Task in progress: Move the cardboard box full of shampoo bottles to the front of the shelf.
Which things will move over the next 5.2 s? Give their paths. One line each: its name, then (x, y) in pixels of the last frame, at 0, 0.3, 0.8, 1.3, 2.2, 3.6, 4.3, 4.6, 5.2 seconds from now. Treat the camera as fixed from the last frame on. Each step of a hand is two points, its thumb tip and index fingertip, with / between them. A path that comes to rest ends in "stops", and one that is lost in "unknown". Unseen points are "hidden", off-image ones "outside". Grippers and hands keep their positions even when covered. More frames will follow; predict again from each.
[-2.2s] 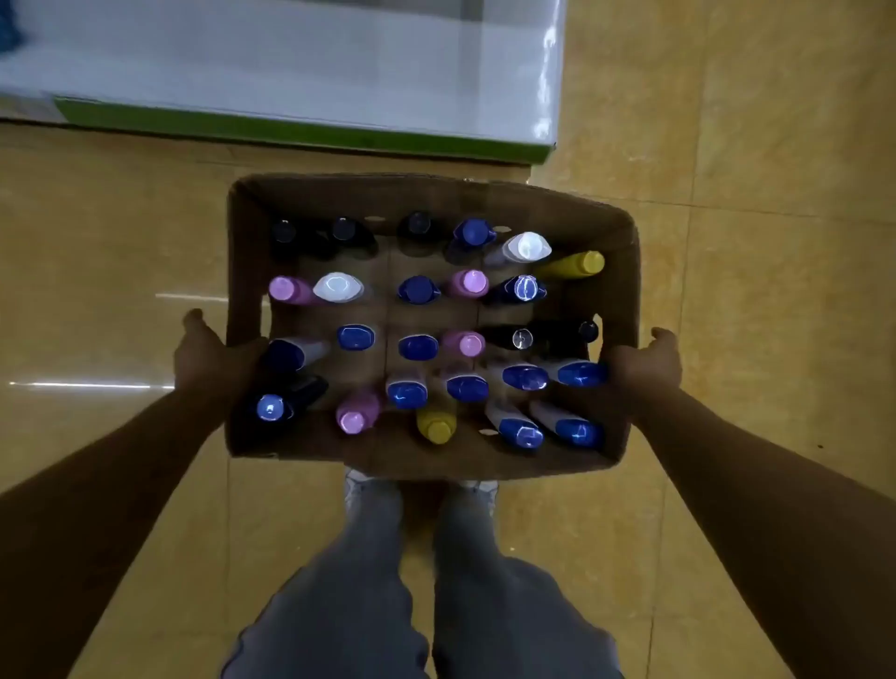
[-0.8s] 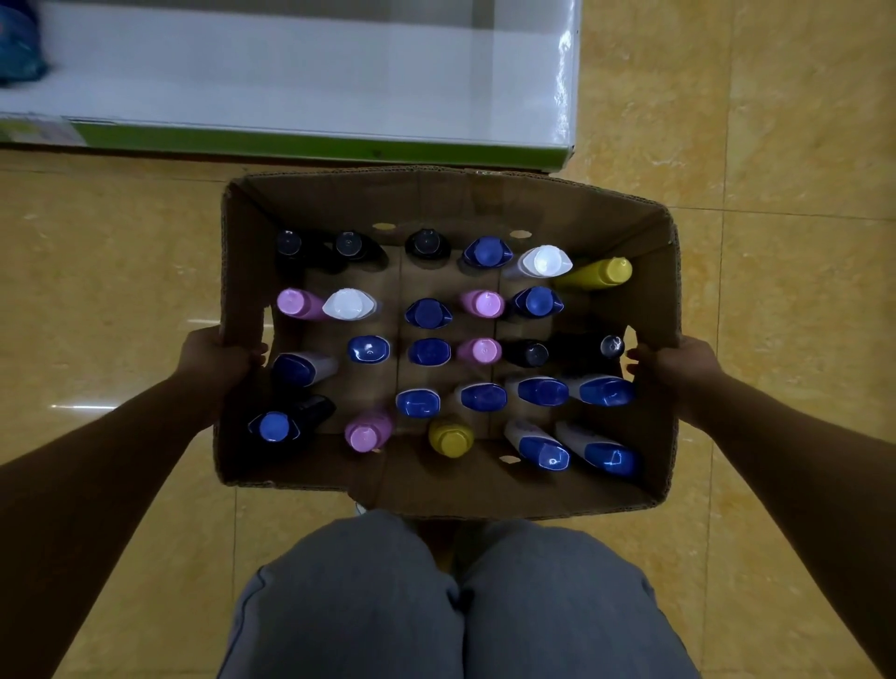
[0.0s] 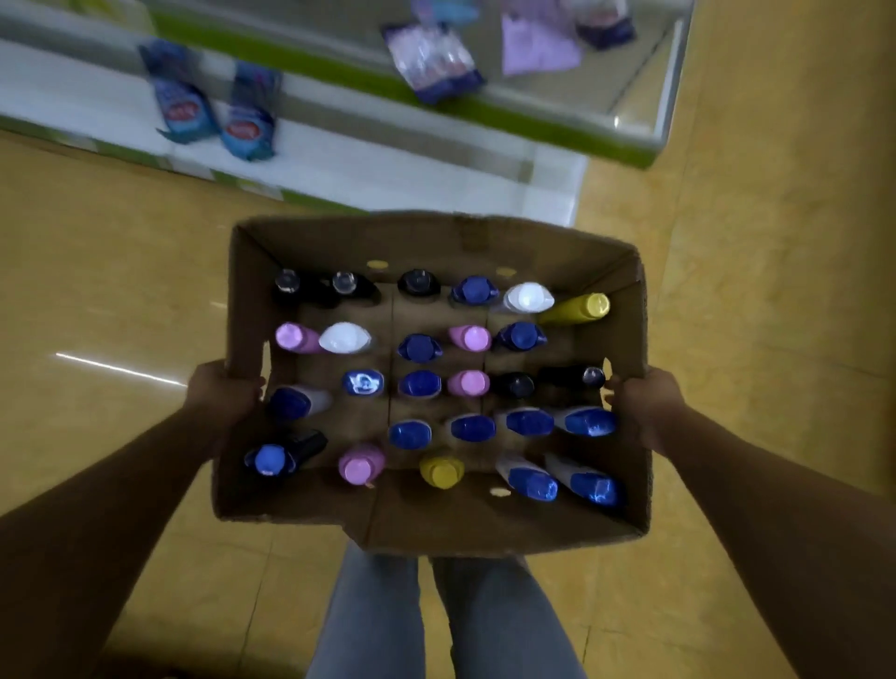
brown cardboard box: (434, 381) (356, 414) outside outside outside outside outside outside outside
white Head & Shoulders bottle with blue cap: (410, 433) (309, 534) outside outside outside hidden outside outside outside
pink Rejoice shampoo bottle: (361, 465) (256, 593) outside outside outside outside outside outside outside
yellow Rejoice shampoo bottle: (442, 470) (376, 580) outside outside outside hidden outside outside outside
left hand: (263, 386)/(254, 376) (38, 531)/(21, 536) outside outside unknown
right hand: (616, 385)/(608, 377) (610, 357)/(597, 351) (50, 254)/(36, 261) outside unknown

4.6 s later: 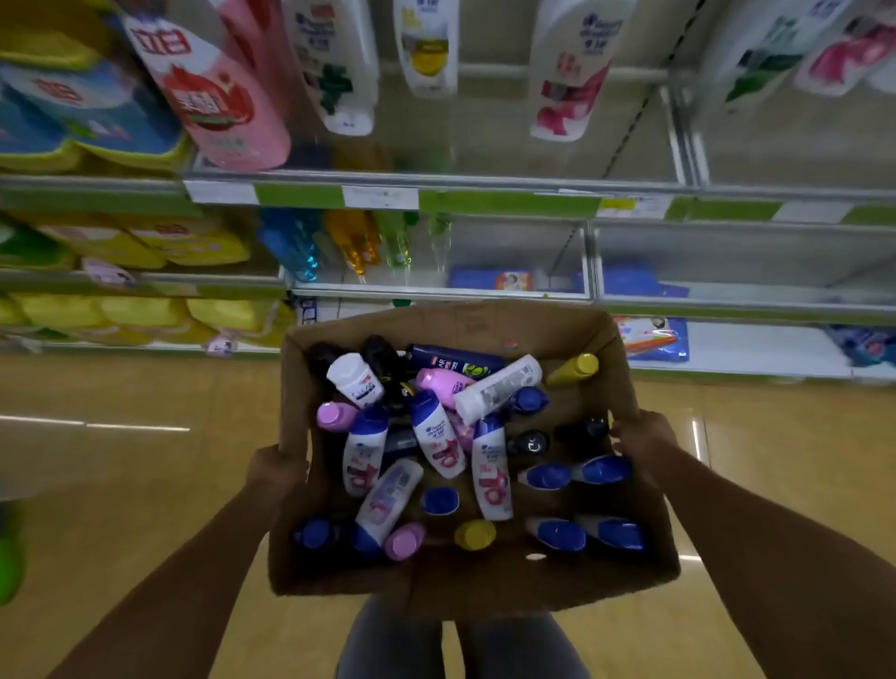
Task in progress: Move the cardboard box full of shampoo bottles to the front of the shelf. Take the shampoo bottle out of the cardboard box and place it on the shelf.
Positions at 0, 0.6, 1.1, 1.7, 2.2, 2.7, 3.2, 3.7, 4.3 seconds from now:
brown cardboard box: (469, 456) (471, 423) (472, 420) stops
white Head & Shoulders bottle with blue cap: (440, 501) (441, 440) (440, 444) (435, 448) (435, 448) (436, 446) (428, 449) (419, 408) (305, 226)
pink Rejoice shampoo bottle: (405, 540) (407, 495) stops
yellow Rejoice shampoo bottle: (475, 535) (472, 497) (474, 508) stops
left hand: (308, 463)/(305, 461) (328, 415)/(330, 414) (323, 421)/(325, 420) (325, 390)/(321, 376) (375, 422)/(380, 409) (417, 421)/(417, 425) (422, 431)/(419, 422) (408, 369)/(408, 369) (283, 101)/(305, 109)
right hand: (614, 430)/(605, 427) (605, 410)/(600, 408) (609, 410)/(601, 409) (582, 383)/(588, 362) (474, 446)/(471, 439) (460, 460)/(460, 448) (437, 479)/(446, 464) (427, 439)/(436, 426) (336, 330)/(358, 269)

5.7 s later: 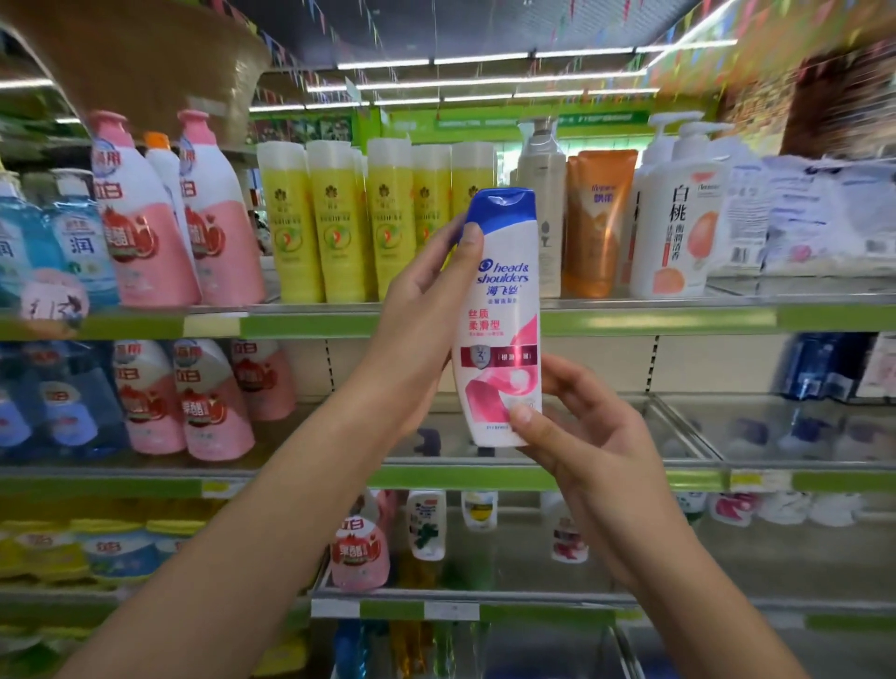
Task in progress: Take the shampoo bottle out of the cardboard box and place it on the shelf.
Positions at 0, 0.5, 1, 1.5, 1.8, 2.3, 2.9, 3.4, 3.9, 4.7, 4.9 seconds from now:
white Head & Shoulders bottle with blue cap: (498, 319) (498, 311) (518, 354) (512, 351) (500, 347) (485, 365) (404, 390) (341, 398) (342, 389) (351, 364) (351, 362)
left hand: (484, 238)/(497, 216) (486, 233)/(512, 245) (526, 259)/(517, 263) (500, 254)/(518, 266) (520, 259)/(521, 272) (480, 291)/(501, 286) (402, 351)/(401, 334) (340, 377)/(337, 359) (340, 374)/(341, 359) (348, 345)/(348, 340) (348, 343)/(343, 336)
right hand: (513, 415)/(512, 357) (526, 400)/(486, 359) (502, 431)/(472, 399) (547, 410)/(484, 392) (495, 432)/(516, 361) (492, 463)/(483, 414) (411, 467)/(417, 423) (344, 450)/(357, 422) (336, 431)/(346, 404) (351, 398)/(358, 381) (352, 395)/(361, 380)

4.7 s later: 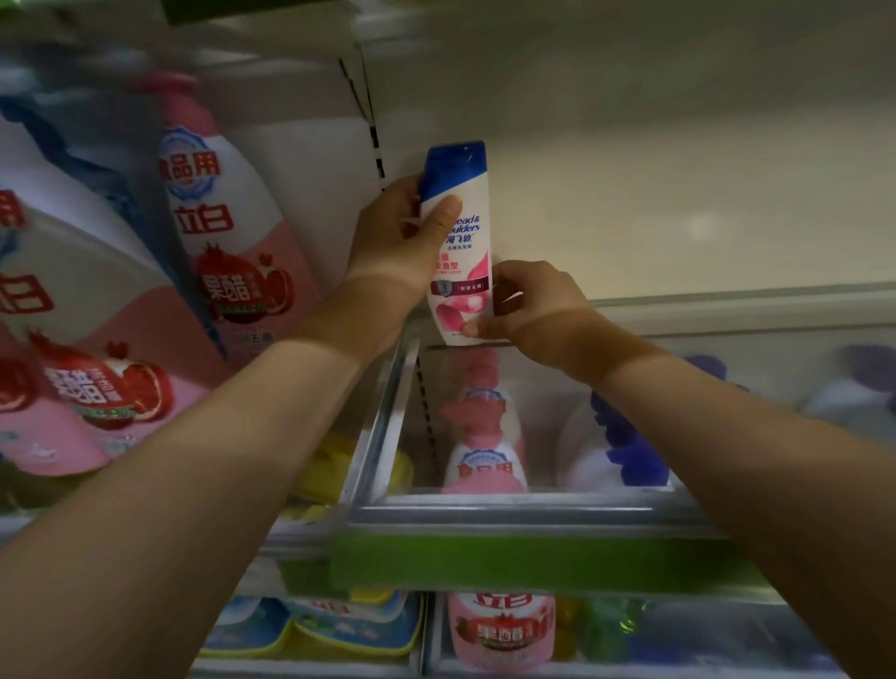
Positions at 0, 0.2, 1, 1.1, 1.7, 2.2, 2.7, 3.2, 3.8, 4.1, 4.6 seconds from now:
white Head & Shoulders bottle with blue cap: (458, 244) (455, 239) (447, 230) (446, 230) (464, 235) stops
left hand: (452, 193)/(447, 182) (448, 189)/(428, 176) (436, 190)/(409, 190) (438, 189)/(405, 187) (547, 308)/(497, 286) outside outside outside outside outside unknown
right hand: (459, 322)/(464, 285) (458, 315)/(472, 281) (445, 298)/(458, 279) (450, 299)/(463, 274) (556, 366)/(560, 332) outside outside outside outside outside outside

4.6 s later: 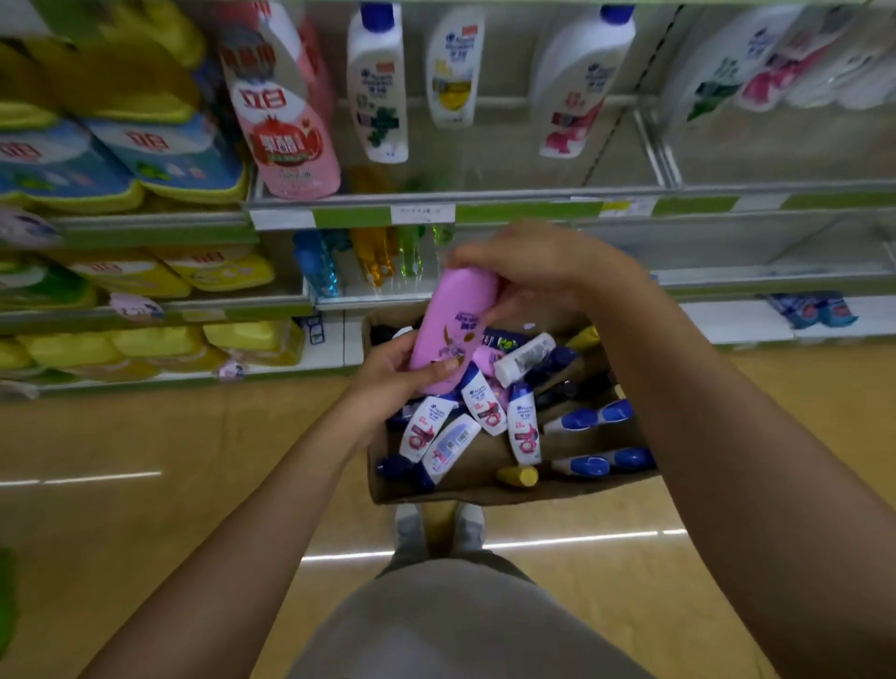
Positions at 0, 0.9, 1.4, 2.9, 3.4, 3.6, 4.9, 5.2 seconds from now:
pink Rejoice shampoo bottle: (454, 325) (427, 196) (433, 176) (458, 15) outside outside outside outside
left hand: (456, 369)/(454, 337) (423, 275)/(452, 248) (480, 281)/(408, 225) (455, 167)/(439, 114) outside outside outside outside
right hand: (436, 254)/(456, 282) (431, 66)/(416, 90) (423, 67)/(405, 80) outside outside outside outside outside

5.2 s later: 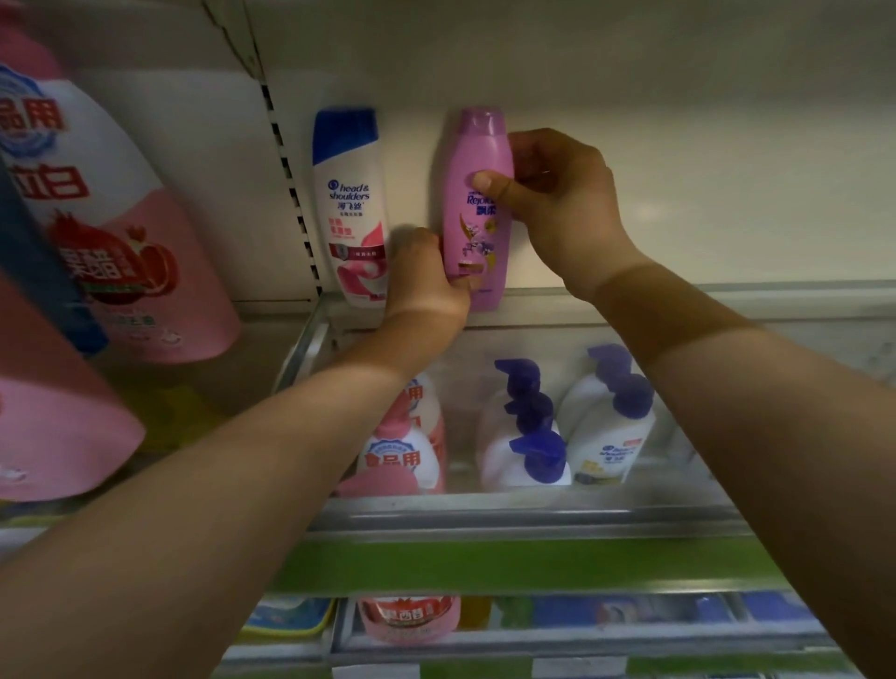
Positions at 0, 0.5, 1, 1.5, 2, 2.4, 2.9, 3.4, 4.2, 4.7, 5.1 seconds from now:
pink Rejoice shampoo bottle: (477, 210) (476, 206) (478, 205) (479, 230) (479, 230) hidden hidden hidden hidden hidden hidden
left hand: (474, 271)/(447, 249) (465, 270)/(440, 247) (484, 270)/(446, 253) (564, 397)/(509, 351) outside outside outside outside outside unknown
right hand: (472, 178)/(492, 154) (469, 176)/(503, 160) (490, 183)/(536, 156) (596, 318)/(606, 270) outside outside outside outside outside outside outside

